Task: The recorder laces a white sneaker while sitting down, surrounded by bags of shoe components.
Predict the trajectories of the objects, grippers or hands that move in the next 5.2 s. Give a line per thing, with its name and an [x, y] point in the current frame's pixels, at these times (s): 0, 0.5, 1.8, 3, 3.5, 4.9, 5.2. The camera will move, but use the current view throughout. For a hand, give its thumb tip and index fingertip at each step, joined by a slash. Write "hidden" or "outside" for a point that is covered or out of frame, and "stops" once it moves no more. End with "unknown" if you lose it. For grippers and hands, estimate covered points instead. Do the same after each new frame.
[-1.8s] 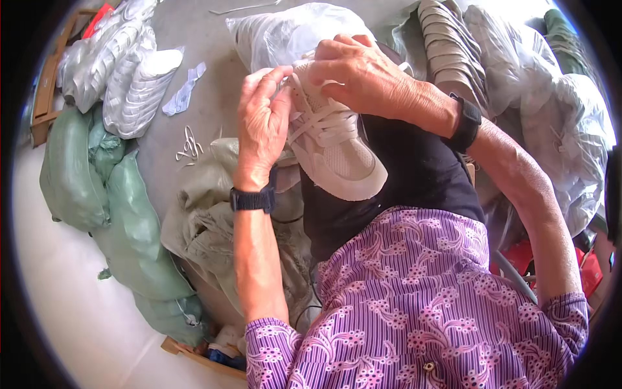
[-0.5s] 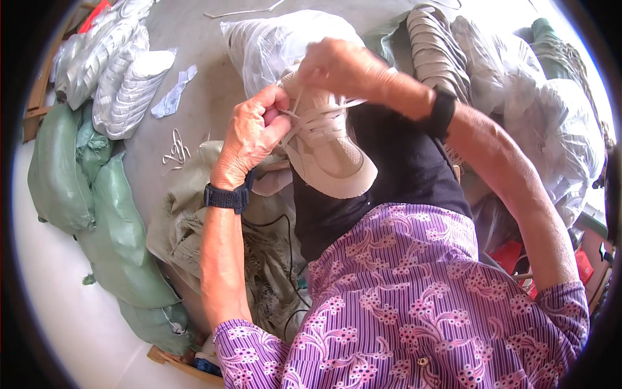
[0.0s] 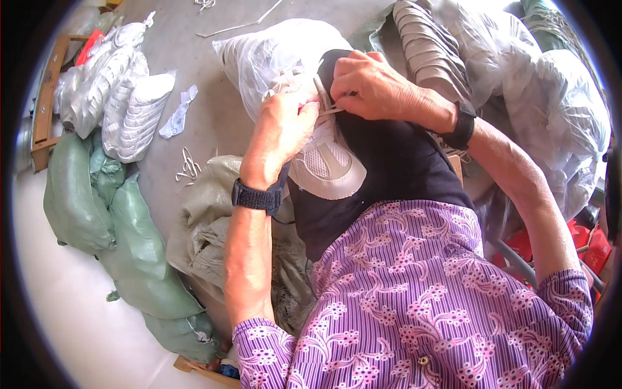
white sneaker: [319, 141] [317, 140] [316, 139] [335, 138] [314, 136] [310, 141] [314, 143]
white flat shoelace: [323, 117] [318, 119] [318, 112] [368, 90] [325, 103] [300, 128] [305, 129]
left hand: [313, 105]/[313, 107] [314, 103]/[317, 106] [310, 98]/[310, 94] [360, 99]/[358, 99] [297, 85]/[295, 90] [269, 114]/[269, 110] [273, 111]/[272, 104]
right hand: [343, 96]/[342, 93] [334, 106]/[329, 101] [332, 99]/[316, 94] [403, 21]/[396, 9] outside [303, 91]/[288, 82] [296, 95]/[291, 88]

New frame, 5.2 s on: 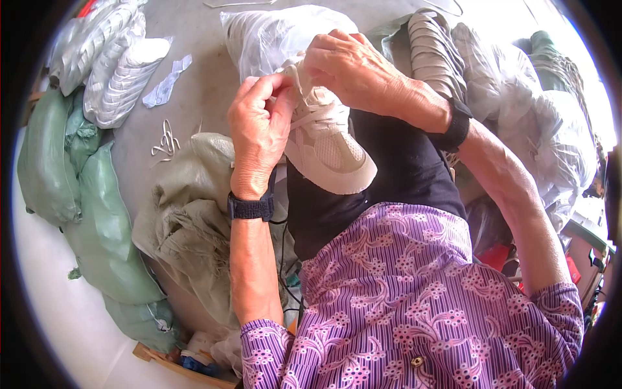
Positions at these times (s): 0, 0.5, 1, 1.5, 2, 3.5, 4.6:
white flat shoelace: [319, 115] [325, 103] [330, 99] [337, 92] [329, 100] [317, 110] [314, 108]
left hand: [291, 88]/[290, 82] [284, 97]/[285, 91] [274, 95]/[277, 101] [336, 125]/[328, 100] [286, 96]/[274, 109] [265, 95]/[272, 92] [263, 98]/[269, 94]
right hand: [316, 78]/[312, 70] [388, 37]/[390, 33] [429, 44]/[434, 40] [435, 66]/[438, 62] [422, 75]/[424, 71] [341, 94]/[337, 88] [338, 84]/[332, 76]

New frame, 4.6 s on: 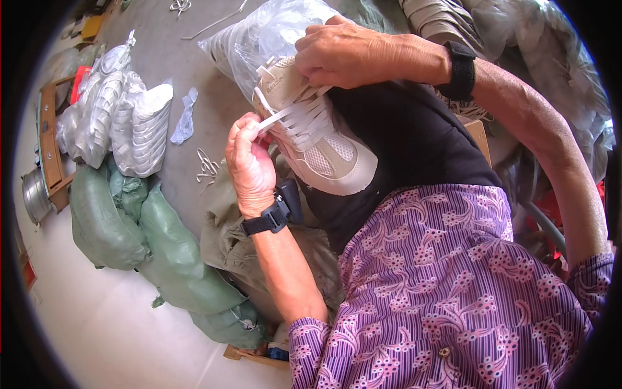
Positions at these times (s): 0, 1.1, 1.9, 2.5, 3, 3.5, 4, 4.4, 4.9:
left hand: [250, 123]/[255, 115] [156, 177]/[156, 155] [267, 111]/[267, 109] [269, 113]/[266, 112] [279, 106]/[276, 108] [278, 108]/[278, 107] [287, 100]/[283, 101] [285, 105]/[281, 103] [281, 106]/[279, 103]
right hand: [315, 78]/[308, 71] [394, 48]/[387, 49] [308, 84]/[307, 78] [300, 92]/[304, 88] [298, 89]/[297, 83] [311, 91]/[311, 87] [311, 88]/[318, 84] [310, 93]/[309, 89] [308, 96]/[308, 93]

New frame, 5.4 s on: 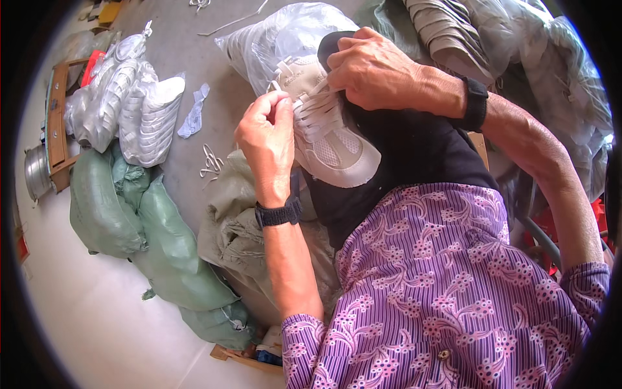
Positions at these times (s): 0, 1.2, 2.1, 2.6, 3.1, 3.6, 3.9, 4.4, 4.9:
white sneaker: [322, 124] [324, 128] [320, 127] [320, 129] [324, 125] [313, 134] [319, 130] stops
left hand: [284, 99]/[282, 95] [294, 104]/[292, 105] [284, 109]/[280, 110] [288, 102]/[281, 89] [285, 91]/[279, 96] [198, 111]/[198, 114] [132, 158]/[136, 159] [290, 112]/[292, 100] [209, 117]/[210, 120]
right hand: [352, 86]/[349, 85] [329, 96]/[332, 93] [338, 78]/[340, 77] [393, 43]/[393, 40] [412, 51]/[415, 47] [387, 66]/[388, 58] [398, 68]/[404, 61] [349, 81]/[345, 72] [362, 108]/[366, 99]

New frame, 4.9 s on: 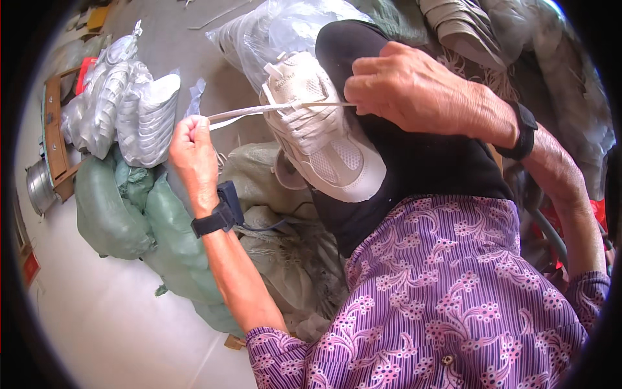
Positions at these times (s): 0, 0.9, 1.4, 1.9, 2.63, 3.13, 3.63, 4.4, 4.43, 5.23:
left hand: [203, 122]/[204, 124] [292, 111]/[288, 103] [287, 110]/[283, 105] [282, 111]/[279, 121] [278, 103]/[265, 107] [281, 122]/[277, 126] [287, 120]/[283, 124] [292, 109]/[287, 116] [292, 108]/[287, 115] [267, 123]/[266, 128]
right hand: [367, 108]/[371, 97] [331, 88]/[340, 85] [324, 93]/[327, 92] [334, 109]/[324, 100] [343, 119]/[328, 112] [323, 97]/[325, 91] [344, 74]/[343, 70] [337, 89]/[319, 84] [339, 92]/[321, 88] [351, 111]/[332, 101]

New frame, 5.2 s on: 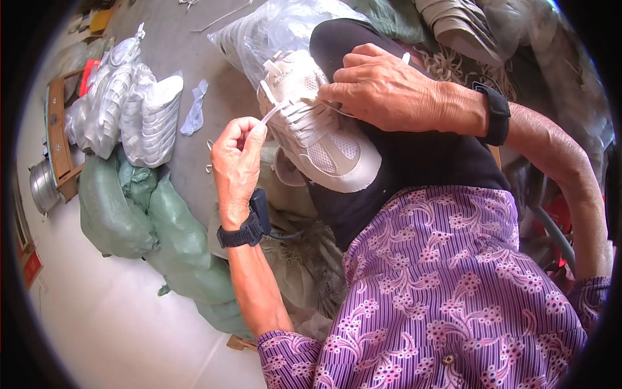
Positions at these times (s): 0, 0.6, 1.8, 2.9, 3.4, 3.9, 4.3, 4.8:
white flat shoelace: [303, 109] [302, 106] [321, 88] [308, 98] [309, 103] [302, 101] stops
left hand: [263, 122]/[262, 126] [266, 114]/[266, 117] [264, 123]/[290, 126] [293, 78]/[273, 69] [270, 70]/[267, 68] [187, 163]/[196, 151] [182, 188]/[184, 184] [175, 226]/[170, 223]
right hand: [344, 108]/[325, 99] [347, 76]/[352, 69] [528, 48]/[525, 50] [317, 67]/[300, 63] [318, 51]/[311, 49] outside [336, 59]/[306, 34] [350, 87]/[354, 84]

